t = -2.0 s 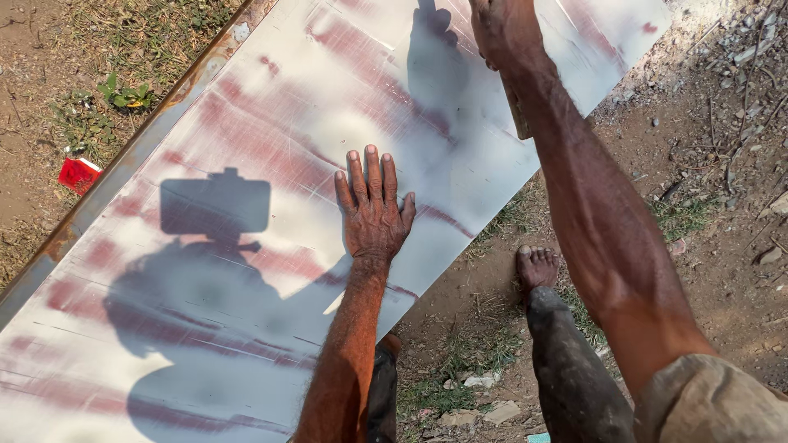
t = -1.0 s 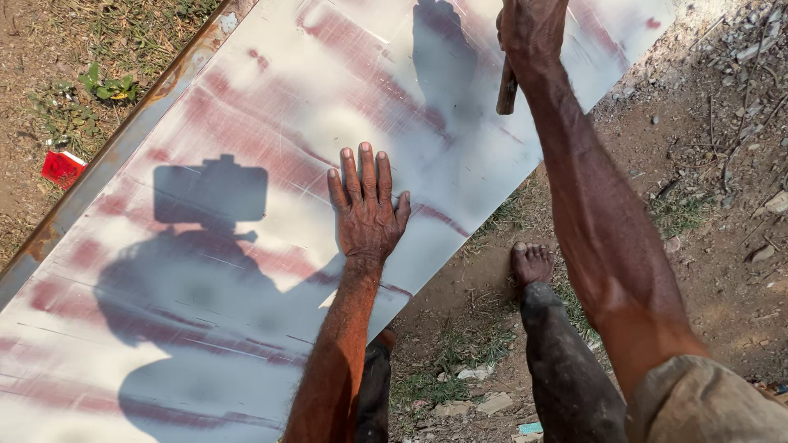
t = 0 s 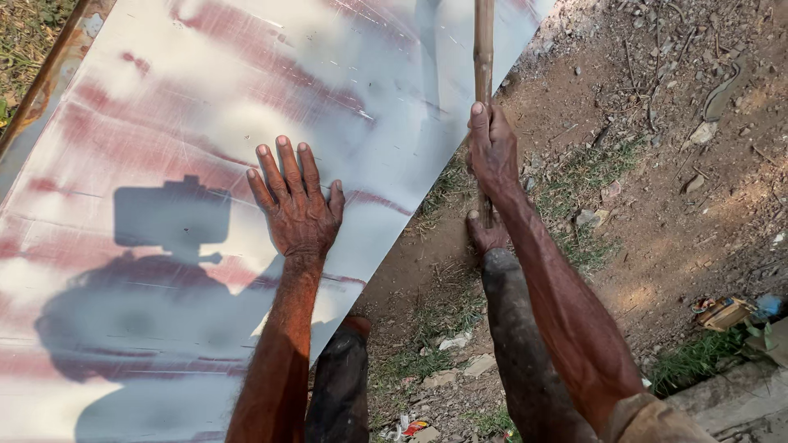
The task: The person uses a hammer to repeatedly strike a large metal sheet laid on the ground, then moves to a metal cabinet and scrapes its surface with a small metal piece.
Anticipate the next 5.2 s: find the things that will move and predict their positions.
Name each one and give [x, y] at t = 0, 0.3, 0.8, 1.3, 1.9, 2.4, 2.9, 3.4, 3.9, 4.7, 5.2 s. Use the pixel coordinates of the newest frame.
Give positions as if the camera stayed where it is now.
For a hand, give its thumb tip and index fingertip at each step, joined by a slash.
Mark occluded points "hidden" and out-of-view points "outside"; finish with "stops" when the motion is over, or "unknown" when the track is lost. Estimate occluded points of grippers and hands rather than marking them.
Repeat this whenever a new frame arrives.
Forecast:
wooden-handled hammer: [484, 74] [565, 61] [579, 55] [545, 10] [448, 3] [458, 62] [480, 145] [394, 252] [388, 273] [571, 269] hidden
large white and red metal sheet: [215, 215] [215, 215] [215, 215] [215, 215] [215, 215] [215, 215] [215, 215] [207, 260] [191, 314] outside outside
left hand: [336, 181]/[298, 144] [329, 184]/[293, 146] [325, 186]/[288, 147] [329, 186]/[294, 147] [341, 185]/[306, 146] [340, 180]/[304, 142] [328, 178]/[297, 139] [2, 218]/outside outside [252, 384]/[245, 364] unknown
right hand: [481, 103]/[475, 122] [559, 82]/[548, 102] [572, 53]/[561, 63] [533, 34]/[524, 56] outside outside [446, 187]/[446, 197] [395, 241]/[378, 240] [390, 259]/[370, 258] [487, 267]/[488, 287] unknown

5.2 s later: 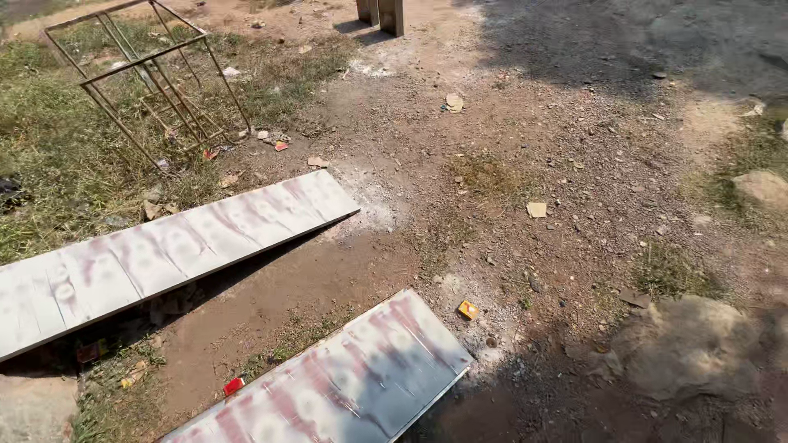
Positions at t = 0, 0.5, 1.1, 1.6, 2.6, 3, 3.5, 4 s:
wooden-handled hammer: hidden hidden hidden [674, 293] [670, 142] [665, 62] [661, 22] outside

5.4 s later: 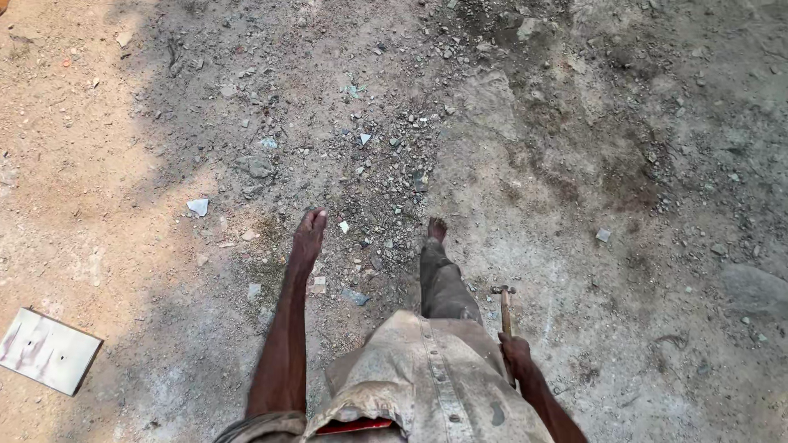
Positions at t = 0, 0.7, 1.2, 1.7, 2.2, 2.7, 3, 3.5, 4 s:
wooden-handled hammer: [506, 322] [502, 60] outside outside outside outside outside outside outside
left hand: [323, 215]/[325, 215] [345, 13]/[341, 20] outside outside outside outside outside outside outside
right hand: [492, 329]/[496, 339] [492, 57]/[495, 65] outside outside outside outside outside outside outside

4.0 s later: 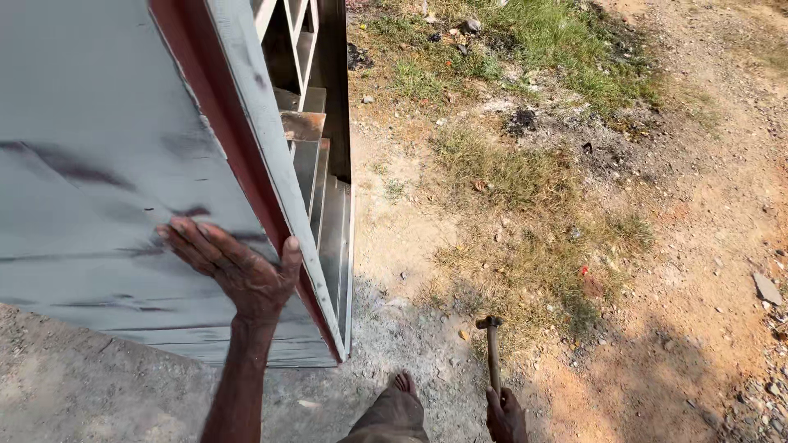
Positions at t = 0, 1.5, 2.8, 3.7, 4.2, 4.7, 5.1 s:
wooden-handled hammer: [494, 363] [63, 31] hidden hidden hidden hidden hidden
left hand: [293, 245]/[204, 232] [267, 239]/[147, 281] [251, 223]/[134, 251] [213, 199]/[118, 245] [188, 265]/[126, 300] [184, 277]/[125, 305] [198, 262]/[156, 269]
right hand: [486, 380]/[487, 392] outside [276, 195]/[278, 205] [389, 260]/[392, 266] [377, 264]/[383, 266] [389, 258]/[393, 261] [266, 184]/[263, 185]

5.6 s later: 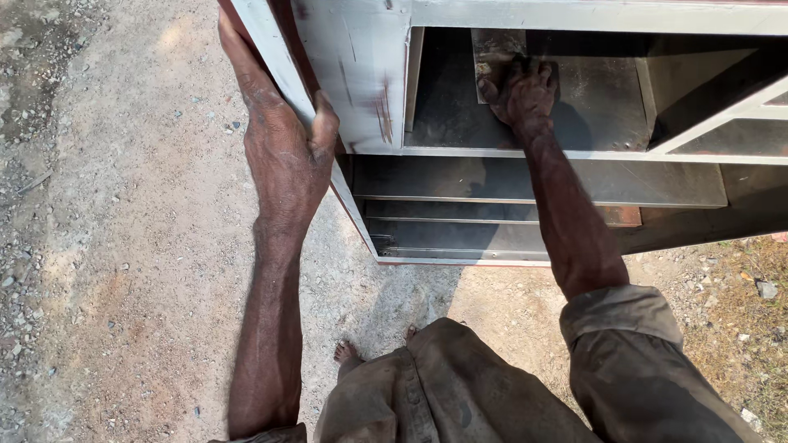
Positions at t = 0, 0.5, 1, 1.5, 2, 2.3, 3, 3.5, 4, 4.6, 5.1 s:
small rusty metal plate: [497, 62] [485, 110] [500, 181] [540, 228] outside outside [448, 145] [374, 105] [364, 143] [449, 158] [580, 168]
grey metal cabinet side panel: [293, 89] [293, 89] [293, 89] [293, 89] [293, 89] [293, 89] [293, 89] [293, 89] [293, 89] [293, 89] [296, 141]
left hand: [316, 111]/[232, 64] [305, 112]/[236, 77] [324, 87]/[236, 39] [334, 86]/[238, 37] [326, 91]/[228, 33] [345, 91]/[236, 21] [322, 105]/[249, 35] [331, 115]/[252, 46] [335, 121]/[260, 56] [330, 124]/[269, 61] [317, 129]/[260, 75]
right hand: [480, 79]/[521, 53] [524, 153]/[539, 159] [523, 221]/[519, 209] [517, 253]/[517, 243] outside outside [435, 169]/[446, 150] [389, 121]/[399, 112] [388, 159]/[395, 148] [429, 178]/[437, 169] [563, 181]/[569, 179]

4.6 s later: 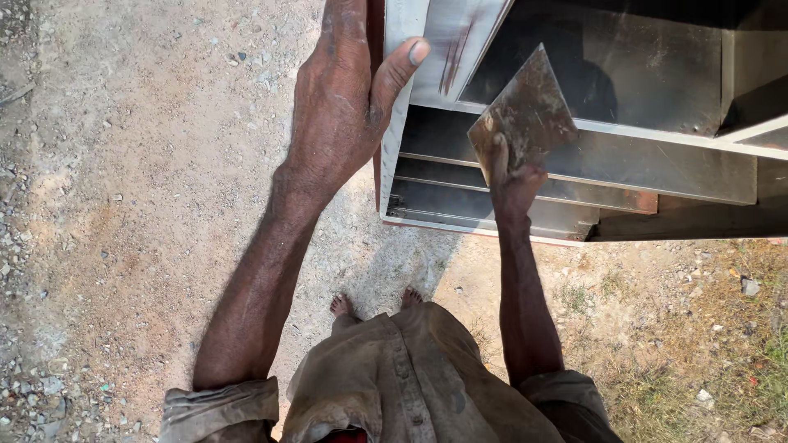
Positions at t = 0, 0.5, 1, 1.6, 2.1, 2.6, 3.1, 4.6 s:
small rusty metal plate: [523, 117] [642, 144] [496, 128] [684, 157] [592, 179] [560, 123] [533, 87] [603, 98]
grey metal cabinet side panel: [399, 55] [388, 71] [360, 47] [349, 50] [369, 36] [378, 35] [381, 29] [363, 30]
left hand: [418, 58]/outside [399, 63]/outside [348, 103]/[289, 6] [338, 95]/[289, 3] [366, 95]/[297, 4] [383, 84]/outside [411, 69]/outside [384, 69]/outside
right hand: [477, 137]/[485, 129] [611, 158]/[615, 156] [507, 152]/[520, 152] [632, 169]/[651, 167] [556, 197]/[550, 195] [516, 132]/[511, 128] [474, 112]/[472, 116] [571, 130]/[570, 127]

